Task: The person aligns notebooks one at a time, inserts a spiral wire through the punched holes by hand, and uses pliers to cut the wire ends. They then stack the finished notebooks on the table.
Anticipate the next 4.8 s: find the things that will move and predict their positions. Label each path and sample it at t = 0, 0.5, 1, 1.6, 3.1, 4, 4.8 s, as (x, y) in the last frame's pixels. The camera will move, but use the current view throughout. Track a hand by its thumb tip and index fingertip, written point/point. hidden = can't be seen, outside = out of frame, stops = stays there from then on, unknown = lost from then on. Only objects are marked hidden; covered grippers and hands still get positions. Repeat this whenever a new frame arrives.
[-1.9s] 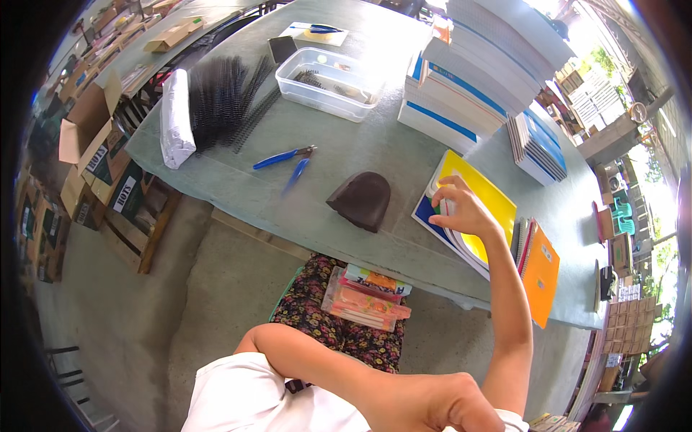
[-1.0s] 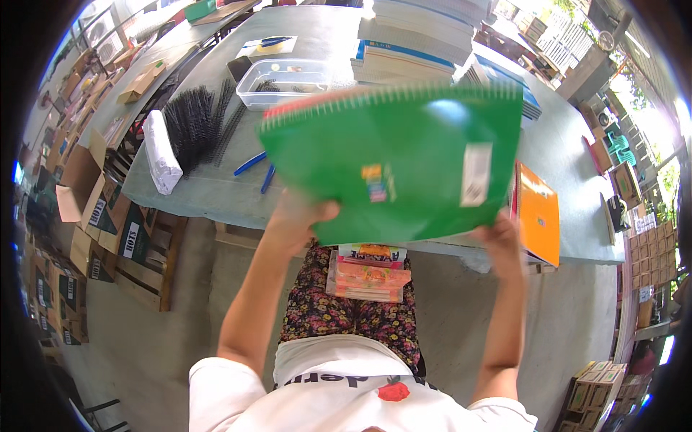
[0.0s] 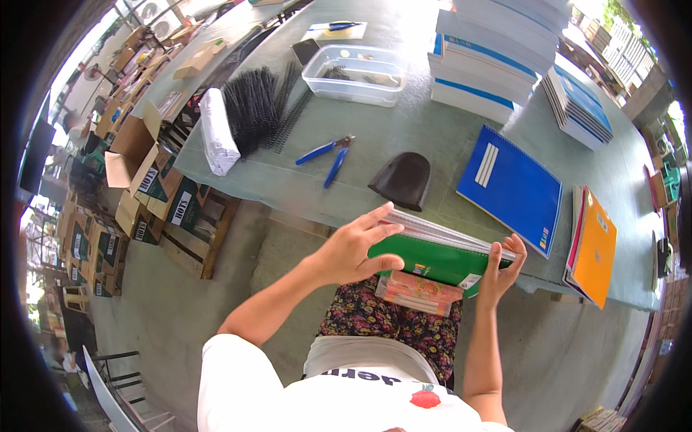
green notebook: (432, 260) (447, 265) (446, 273) (442, 268) (427, 266) (425, 262) (430, 266)
dark rubber pad: (403, 179) (403, 179) (403, 179) (403, 179) (370, 255) (389, 258) (407, 279)
black spiral wire: hidden (283, 106) (237, 231) (299, 260) hidden (361, 226) (367, 224)
left hand: (387, 237)/(380, 213) (270, 135)/(263, 144) (223, 193)/(234, 171) (366, 242)/(364, 235) (347, 259)/(362, 240) (364, 242)/(374, 230) (400, 258)/(411, 247)
right hand: (496, 249)/(509, 238) (398, 239)/(405, 211) (393, 261)/(386, 242) (375, 242)/(384, 234) (446, 266)/(452, 258) (443, 260)/(444, 257) (441, 258)/(445, 255)

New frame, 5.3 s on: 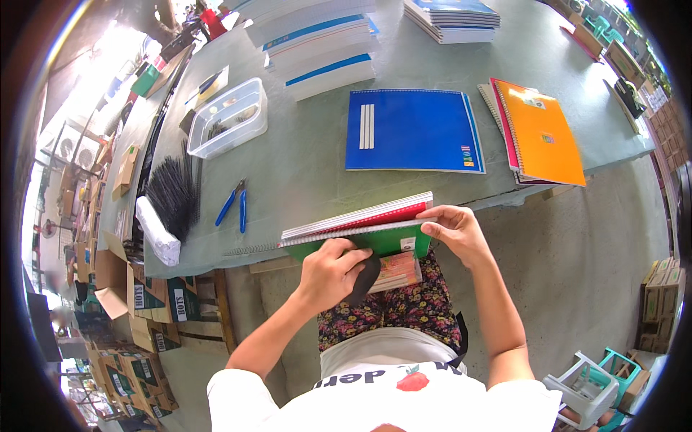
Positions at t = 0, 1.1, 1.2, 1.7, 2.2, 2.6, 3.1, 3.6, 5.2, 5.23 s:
green notebook: (370, 243) (417, 239) (351, 250) (362, 254) (334, 256) (354, 254) (351, 248) (353, 248) (391, 211) (412, 187)
dark rubber pad: (364, 276) (368, 226) (409, 264) (306, 173) (294, 169) stops
blue-handled pliers: (235, 203) (235, 203) (235, 203) (235, 203) (235, 203) (235, 203) (258, 251) (287, 264) (230, 206) (230, 206)
black spiral wire: (303, 241) (285, 243) (358, 231) (359, 234) (343, 238) (351, 239) (332, 232) (334, 236) (416, 182) (450, 145)
left hand: (349, 250)/(354, 236) (379, 242)/(382, 227) (394, 253)/(403, 240) (293, 159)/(288, 149) (424, 245)/(427, 235) (353, 199)/(337, 176) (261, 260)/(263, 254) (292, 275)/(296, 271) (227, 195)/(214, 190) (218, 194)/(207, 191)
right hand: (417, 229)/(415, 220) (427, 214)/(403, 228) (428, 214)/(404, 227) (405, 229)/(398, 225) (418, 247)/(417, 244) (415, 235)/(412, 219) (290, 247)/(287, 238) (299, 248)/(282, 249) (444, 209)/(429, 192) (473, 186)/(464, 166)

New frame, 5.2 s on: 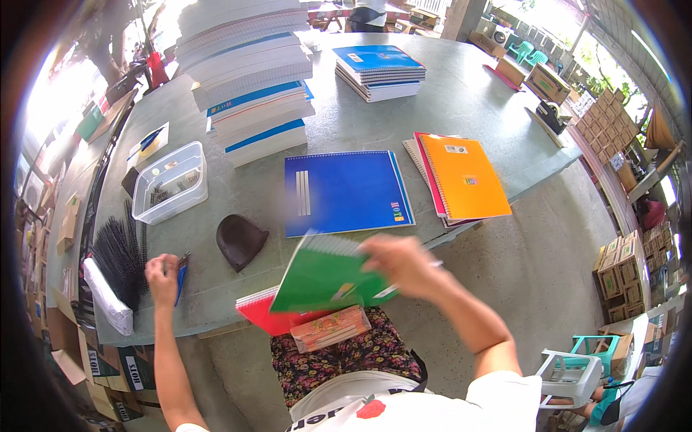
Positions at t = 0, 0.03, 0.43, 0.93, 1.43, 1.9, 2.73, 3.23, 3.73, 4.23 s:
green notebook: (333, 275) (349, 253) (461, 166) (455, 172) stops
red notebook: (270, 313) (270, 313) (270, 313) (270, 313) (310, 311) (307, 307) (319, 312) stops
black spiral wire: (351, 247) (379, 212) (431, 169) (424, 181) stops
black spiral wire: hidden hidden (140, 238) (153, 300) (199, 397) (244, 329) (241, 317) (227, 359) (229, 351) (242, 313)
left hand: (170, 262)/(158, 257) (162, 262)/(150, 257) (149, 265)/(143, 267) (104, 310)/(104, 314) (171, 335)/(175, 335) (246, 320)/(238, 305) (265, 325)/(260, 321) stops
right hand: (378, 265)/(363, 252) (402, 241)/(392, 224) (471, 176)/(477, 165) (295, 280)/(288, 250) (279, 318)/(263, 310) (279, 311)/(259, 300) (290, 338)/(269, 326) (289, 331)/(267, 324) stops

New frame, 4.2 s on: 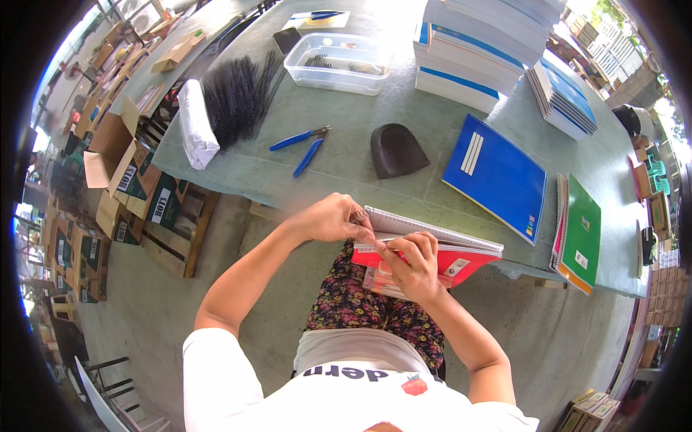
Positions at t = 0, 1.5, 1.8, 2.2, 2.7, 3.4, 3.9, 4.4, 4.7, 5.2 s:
red notebook: (440, 265) (442, 262) (443, 261) (444, 262) (430, 253) (425, 247) stops
black spiral wire: (353, 219) (314, 246) (305, 244) (305, 245) (297, 245) (286, 245) (294, 232) (293, 238) (344, 228) (333, 221)
left hand: (369, 241)/(366, 235) (365, 232)/(363, 232) (368, 233)/(361, 235) (365, 233)/(362, 235) (345, 242)/(336, 215) (357, 229)/(351, 222) (352, 220)/(350, 240) (353, 220)/(350, 244) (356, 215)/(347, 229) (327, 206)/(326, 203)
right hand: (385, 262)/(378, 245) (389, 262)/(380, 240) (390, 261)/(381, 239) (389, 262)/(378, 240) (373, 237)/(380, 225) (378, 219)/(373, 212) (387, 226)/(373, 215) (385, 226)/(373, 216) (383, 231)/(369, 220) (363, 215)/(368, 212)

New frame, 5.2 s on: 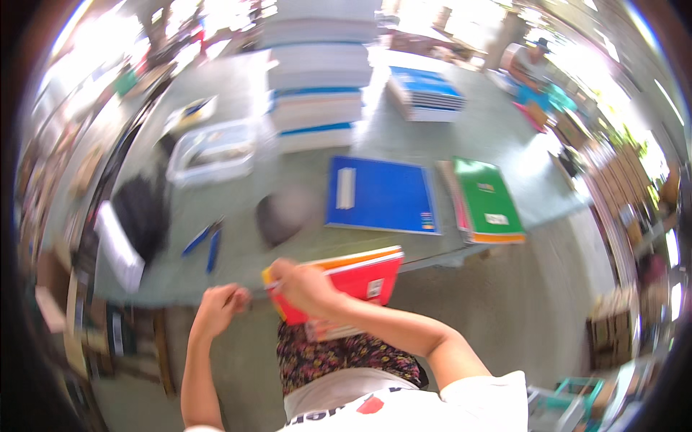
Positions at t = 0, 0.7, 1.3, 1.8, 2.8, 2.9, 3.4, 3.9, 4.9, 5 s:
red notebook: (346, 288) (342, 291) (329, 294) (335, 295) (352, 290) (340, 291) (333, 288) (329, 295) (332, 293) (320, 295)
dark rubber pad: (281, 216) (223, 295) (286, 298) (282, 288) (319, 273) (347, 310) (363, 308) (277, 225) stops
black spiral wire: (254, 296) (239, 290) (225, 283) (232, 282) (246, 280) (310, 274) (324, 274) (316, 279) (318, 276) (302, 279)
left hand: (243, 286)/(243, 283) (218, 270)/(198, 254) (280, 302)/(281, 288) (283, 294)/(285, 282) (321, 272)/(328, 261) (335, 288)/(343, 278) (357, 282)/(367, 273) (270, 208)/(273, 196) (271, 234)/(258, 211) (219, 254)/(204, 222)
right hand: (274, 282)/(278, 278) (313, 299)/(315, 293) (355, 280)/(356, 276) (342, 283)/(342, 278) (387, 269)/(380, 269) (386, 269)/(379, 271) (394, 263)/(373, 267) (370, 273)/(363, 272) (379, 272)/(374, 265) (345, 272)/(342, 270)

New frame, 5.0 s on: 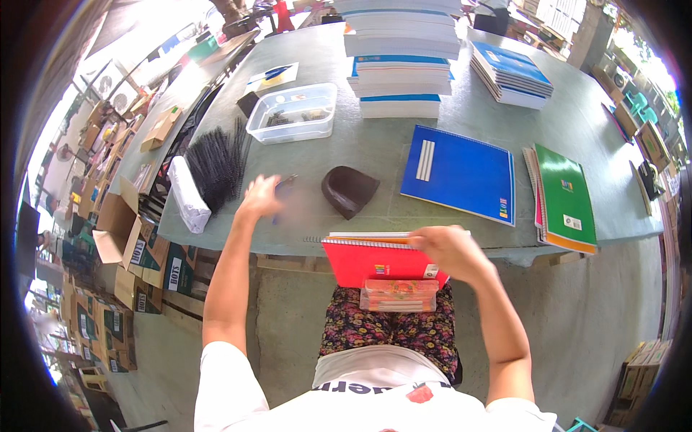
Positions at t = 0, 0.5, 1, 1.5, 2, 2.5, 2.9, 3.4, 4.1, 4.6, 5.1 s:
red notebook: (384, 262) (390, 259) (394, 258) (397, 259) (396, 257) (433, 270) (531, 202) (591, 211) (561, 201) stops
yellow notebook: (378, 239) (378, 239) (378, 239) (378, 239) (378, 239) (378, 239) (378, 239) (378, 239) (355, 255) (385, 255) (383, 254)
blue-handled pliers: (281, 192) (323, 257) (325, 255) (326, 276) (311, 226) (268, 114) (288, 191) stops
black spiral wire: (370, 243) (398, 237) (400, 240) (405, 239) (406, 242) (421, 267) (565, 175) (615, 223) hidden hidden hidden
black spiral wire: hidden hidden hidden hidden hidden hidden hidden (244, 148) (232, 169) (278, 264) (275, 259)
left hand: (294, 208)/(284, 177) (325, 272)/(332, 265) (328, 267)/(332, 266) (329, 263)/(345, 273) (329, 241)/(329, 241) (273, 126)/(263, 129) (263, 177)/(254, 172) (228, 177)/(224, 181) (203, 192)/(205, 189) (325, 275)/(320, 236) (331, 247)/(327, 248)
right hand: (414, 244)/(411, 242) (338, 238)/(331, 227) (343, 242)/(329, 237) (343, 244)/(346, 237) (341, 251)/(343, 245) (362, 282)/(358, 270) (562, 227)/(566, 207) (542, 201)/(544, 191) (458, 224)/(454, 216) (346, 245)/(349, 233) (348, 242)/(345, 234)

